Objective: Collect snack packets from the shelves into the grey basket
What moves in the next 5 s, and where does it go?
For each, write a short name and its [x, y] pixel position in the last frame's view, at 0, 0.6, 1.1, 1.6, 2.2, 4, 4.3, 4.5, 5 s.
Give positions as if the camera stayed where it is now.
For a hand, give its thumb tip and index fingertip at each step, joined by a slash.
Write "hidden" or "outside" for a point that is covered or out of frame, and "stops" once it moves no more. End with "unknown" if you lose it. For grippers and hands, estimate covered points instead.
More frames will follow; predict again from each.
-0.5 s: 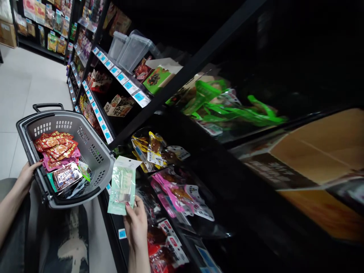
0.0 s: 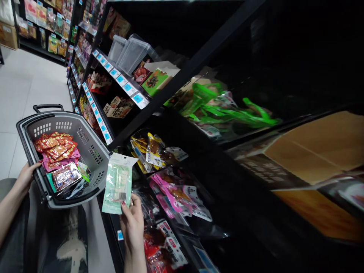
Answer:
green bamboo shoot snack packet: [118, 184] [103, 163] [72, 166] [64, 171] [67, 169] [60, 172] stops
left hand: [43, 164]/[42, 160] [44, 163]/[42, 160] [75, 164]/[77, 161] [68, 168]/[67, 158] [62, 161]/[74, 161] [43, 157]/[40, 153] [46, 156]/[41, 153] stops
right hand: [123, 200]/[126, 195] [113, 173]/[111, 168] [73, 200]/[67, 191] [76, 168]/[78, 166] [80, 187]/[73, 174] [105, 165]/[103, 172] [117, 175]/[120, 172] [118, 176]/[120, 172] [122, 169]/[124, 167]

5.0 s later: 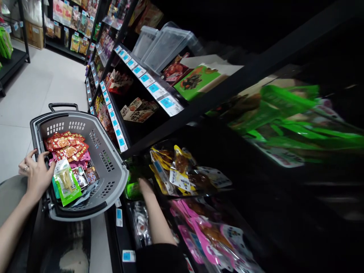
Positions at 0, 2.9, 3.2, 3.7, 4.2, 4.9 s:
green bamboo shoot snack packet: [134, 190] [74, 203] [76, 190] [81, 201] [77, 205] [74, 202]
green bamboo shoot snack packet: hidden hidden [143, 196] [103, 208] [92, 205] [85, 194]
left hand: [54, 160]/[50, 154] [74, 186]/[78, 181] [77, 177]/[78, 172] [85, 187]/[90, 183] [88, 192]/[91, 190] [80, 188]/[85, 185]
right hand: [135, 180]/[137, 179] [138, 172]/[142, 172] [150, 195]/[149, 199] [116, 213]/[112, 210] [98, 208]/[101, 206] [83, 213]/[80, 203]

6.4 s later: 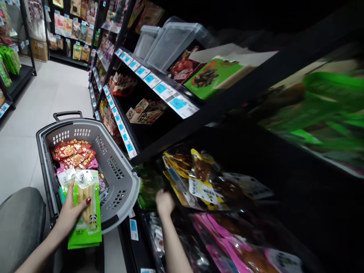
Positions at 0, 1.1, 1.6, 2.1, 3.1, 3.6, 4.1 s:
green bamboo shoot snack packet: [85, 209] [94, 255] [81, 240] [76, 227] hidden hidden hidden
green bamboo shoot snack packet: [150, 193] [108, 243] [106, 232] [97, 241] [81, 223] [91, 223] [72, 193]
left hand: [88, 194]/[76, 177] [78, 224]/[98, 224] [86, 211]/[88, 212] [78, 210]/[92, 211] [90, 212]/[93, 206] [96, 223]/[84, 187] [47, 174]/[42, 163]
right hand: [157, 183]/[160, 183] [147, 213]/[143, 216] [138, 240]/[130, 226] [110, 239]/[105, 226] [89, 234]/[96, 212] [94, 209]/[97, 191] [66, 190]/[79, 180]

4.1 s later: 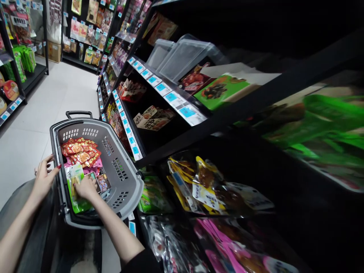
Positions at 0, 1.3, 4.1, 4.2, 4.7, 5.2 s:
green bamboo shoot snack packet: hidden hidden [96, 207] [98, 203] [80, 238] [91, 217]
green bamboo shoot snack packet: hidden hidden [148, 219] [128, 245] [102, 244] [104, 214]
left hand: [59, 166]/[54, 156] [68, 167]/[62, 159] [92, 197]/[89, 184] [95, 202]/[92, 188] [98, 211]/[109, 203] [101, 211]/[98, 189]
right hand: [72, 184]/[84, 177] [147, 176]/[147, 178] [155, 215]/[146, 212] [135, 222]/[131, 231] [94, 212]/[100, 200] [115, 212]/[119, 212]

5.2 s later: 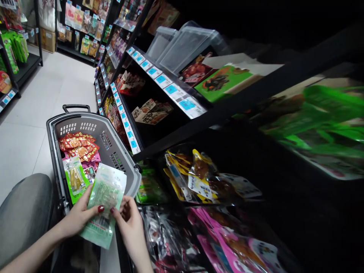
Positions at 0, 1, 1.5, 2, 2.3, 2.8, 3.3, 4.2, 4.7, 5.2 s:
green bamboo shoot snack packet: [104, 206] [97, 206] [96, 206] [96, 200] [95, 196] [83, 244] [86, 216] hidden hidden hidden
green bamboo shoot snack packet: hidden hidden hidden [150, 186] [153, 210] [103, 218] [98, 194] [92, 202] [94, 202] [95, 200]
left hand: [101, 203]/[97, 182] [98, 202]/[92, 178] [95, 202]/[100, 191] [99, 199]/[100, 194] [98, 193]/[100, 194] [100, 212]/[100, 215] [102, 200]/[101, 193] [94, 196]/[97, 192] [99, 195]/[92, 179] [99, 193]/[99, 180]
right hand: [115, 204]/[118, 204] [139, 195]/[125, 200] unknown

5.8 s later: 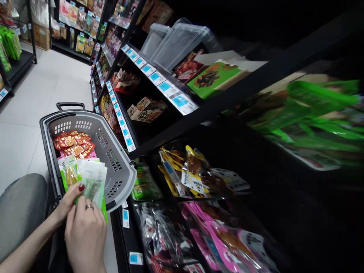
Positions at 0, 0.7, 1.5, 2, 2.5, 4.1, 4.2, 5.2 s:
green bamboo shoot snack packet: [82, 190] [81, 200] hidden hidden hidden hidden hidden hidden
green bamboo shoot snack packet: [92, 193] [99, 202] [89, 202] [93, 206] [94, 202] [82, 192] hidden hidden
left hand: [83, 185]/[90, 182] [91, 187]/[96, 181] [91, 194]/[91, 187] [93, 193]/[86, 172] [96, 194]/[97, 181] [92, 192]/[97, 189] [86, 187]/[91, 193] [95, 195]/[97, 193]
right hand: [79, 209]/[75, 205] [113, 204]/[113, 213] [139, 187]/[132, 189] unknown

